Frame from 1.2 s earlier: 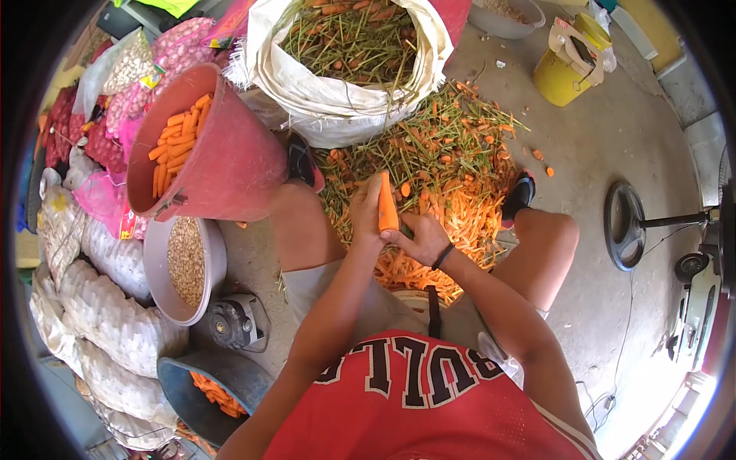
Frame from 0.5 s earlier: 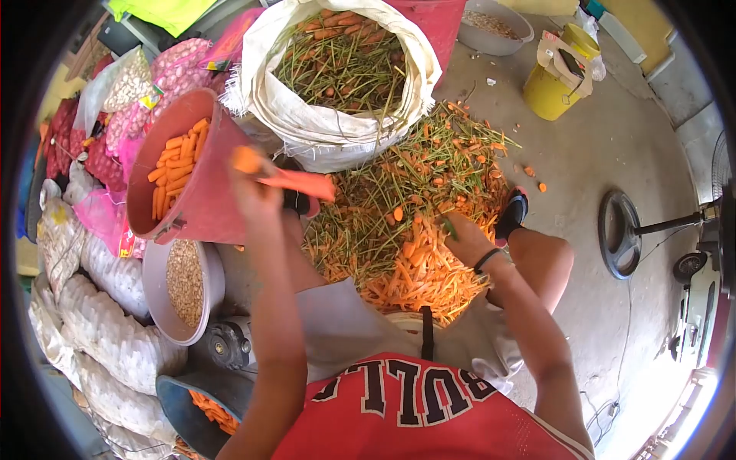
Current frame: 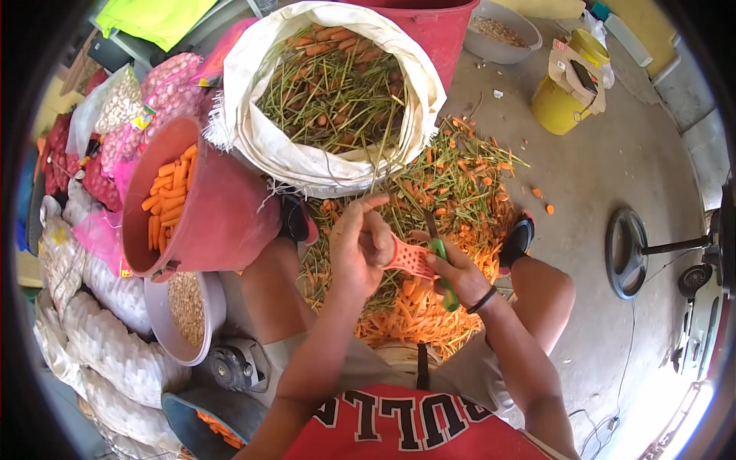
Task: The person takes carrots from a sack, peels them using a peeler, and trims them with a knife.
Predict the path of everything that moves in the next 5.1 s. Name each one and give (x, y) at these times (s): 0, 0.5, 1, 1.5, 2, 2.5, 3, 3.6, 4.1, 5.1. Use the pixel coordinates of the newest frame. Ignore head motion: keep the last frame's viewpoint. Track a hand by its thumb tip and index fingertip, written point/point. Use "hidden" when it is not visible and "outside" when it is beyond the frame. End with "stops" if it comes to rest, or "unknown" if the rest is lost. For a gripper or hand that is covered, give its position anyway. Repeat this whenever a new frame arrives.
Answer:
orange-red peeler: (408, 258) (445, 224) (427, 228) (421, 265) (423, 295) (411, 304) (429, 300) (395, 308) (401, 303) (393, 306)
green-handled knife: (438, 250) (496, 223) (461, 224) (445, 253) (444, 280) (421, 284) (433, 274) (409, 284) (426, 280) (421, 287)
thick carrot: hidden hidden hidden (294, 71) (351, 245) (398, 289) (385, 294) (382, 291) (371, 297) (380, 301)
left hand: (356, 207)/(384, 199) (342, 57)/(341, 60) (339, 37)/(332, 28) (261, 88)/(273, 91) (358, 246)/(364, 236) (412, 295)/(406, 284) (375, 293)/(379, 273) (397, 291)/(399, 282) (370, 279)/(378, 267) (383, 286)/(393, 272)
right hand: (428, 257)/(418, 240) (474, 227)/(473, 213) (452, 229)/(452, 212) (441, 258)/(440, 241) (438, 285)/(439, 273) (423, 292)/(423, 278) (433, 285)/(437, 277) (405, 289)/(410, 284) (404, 307)/(413, 267) (396, 308)/(407, 276)

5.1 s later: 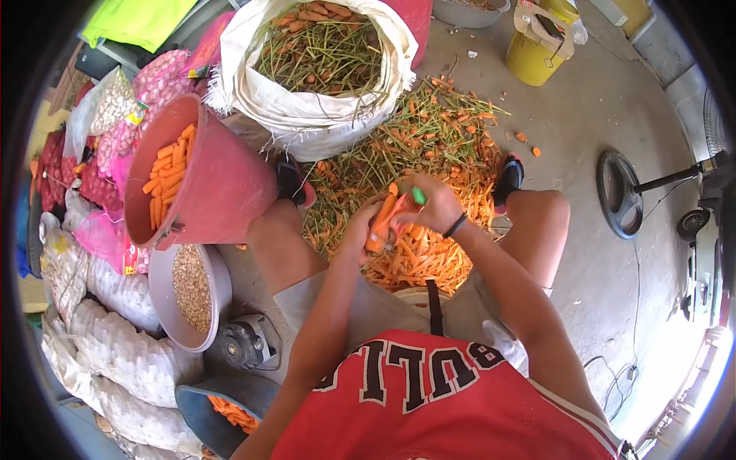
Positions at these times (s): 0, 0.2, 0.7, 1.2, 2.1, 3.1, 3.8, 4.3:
orange-red peeler: (393, 219) (415, 188) (394, 217) (385, 229) (409, 188) (404, 200) (414, 182) (407, 198)
green-handled knife: (417, 195) (442, 167) (418, 198) (409, 206) (436, 173) (430, 185) (445, 166) (433, 182)
right hand: (396, 220)/(403, 186) (415, 193)/(428, 162) (398, 216)/(408, 183) (395, 220)/(401, 189) (411, 192)/(426, 164) (404, 206)/(418, 181) (414, 189)/(431, 162) (405, 205)/(419, 174)

